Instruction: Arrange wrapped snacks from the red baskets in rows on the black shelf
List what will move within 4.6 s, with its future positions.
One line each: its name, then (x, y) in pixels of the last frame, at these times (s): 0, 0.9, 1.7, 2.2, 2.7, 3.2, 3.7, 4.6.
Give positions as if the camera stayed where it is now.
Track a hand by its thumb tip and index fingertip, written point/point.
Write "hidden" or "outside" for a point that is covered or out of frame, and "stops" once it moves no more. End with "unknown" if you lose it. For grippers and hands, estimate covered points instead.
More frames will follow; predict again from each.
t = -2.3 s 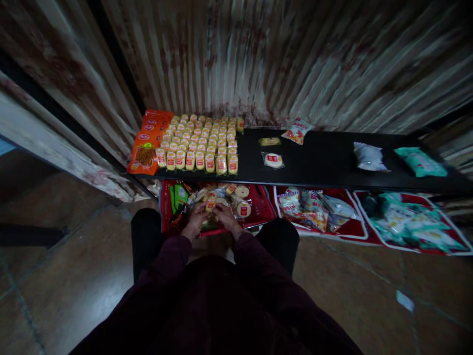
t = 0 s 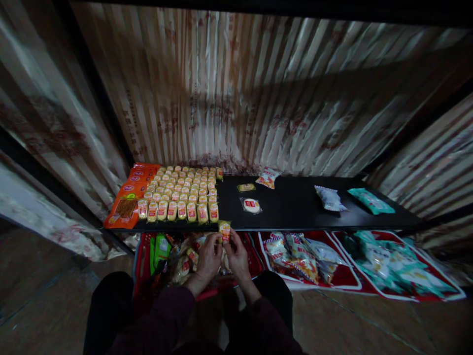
yellow wrapped snack with red label: (225, 233) (230, 199) (227, 183) (223, 177) stops
left hand: (219, 246)/(223, 238) (229, 213)/(233, 204) (228, 188)/(228, 187) (227, 181)/(228, 182) (225, 180)/(227, 179) (225, 180)/(224, 180) (223, 179)/(221, 176) (219, 180)/(219, 176)
right hand: (226, 240)/(229, 227) (231, 206)/(232, 201) (230, 188)/(228, 184) (228, 183)/(226, 178) (226, 184)/(224, 180) (226, 185)/(224, 179) (223, 176)/(224, 175) (219, 175)/(221, 171)

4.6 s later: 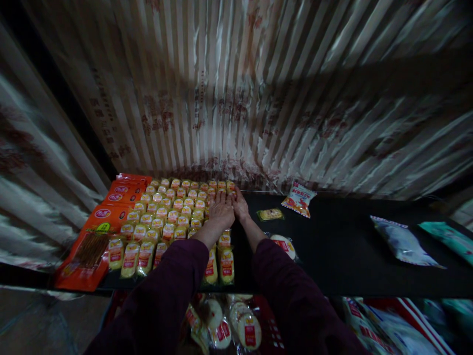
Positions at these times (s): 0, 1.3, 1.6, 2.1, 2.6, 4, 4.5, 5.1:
yellow wrapped snack with red label: hidden hidden hidden hidden hidden (191, 320) (192, 344) (200, 336)
left hand: (231, 206)/(231, 197) (233, 256)/(229, 232) (229, 255)/(227, 234) (230, 260)/(229, 238) (224, 354)/(238, 337) (195, 340)/(195, 332) unknown
right hand: (230, 194)/(232, 188) (233, 209)/(228, 203) (231, 207)/(225, 201) (244, 215)/(235, 208) (262, 277)/(245, 264) (193, 331)/(192, 322) (198, 332)/(198, 332) (209, 329)/(209, 319)

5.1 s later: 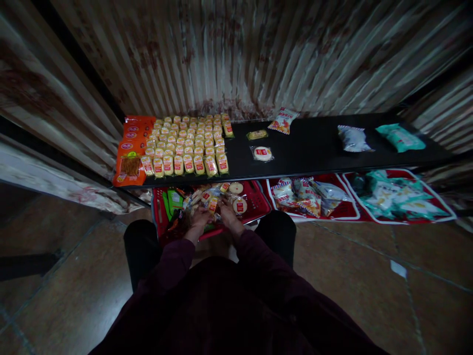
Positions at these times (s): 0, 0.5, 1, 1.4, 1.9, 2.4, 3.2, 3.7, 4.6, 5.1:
yellow wrapped snack with red label: (213, 204) (215, 204) (221, 199) (221, 197) (224, 196) (227, 195) (229, 183) (236, 172) (244, 163) (244, 163)
right hand: (217, 199)/(217, 198) (220, 202)/(221, 198) (225, 200)/(225, 194) (226, 201)/(227, 196) (232, 199)/(229, 196) (230, 200)/(232, 192) (236, 189)/(236, 182) (240, 181)/(240, 174) (247, 174)/(246, 167) (248, 170)/(245, 165)

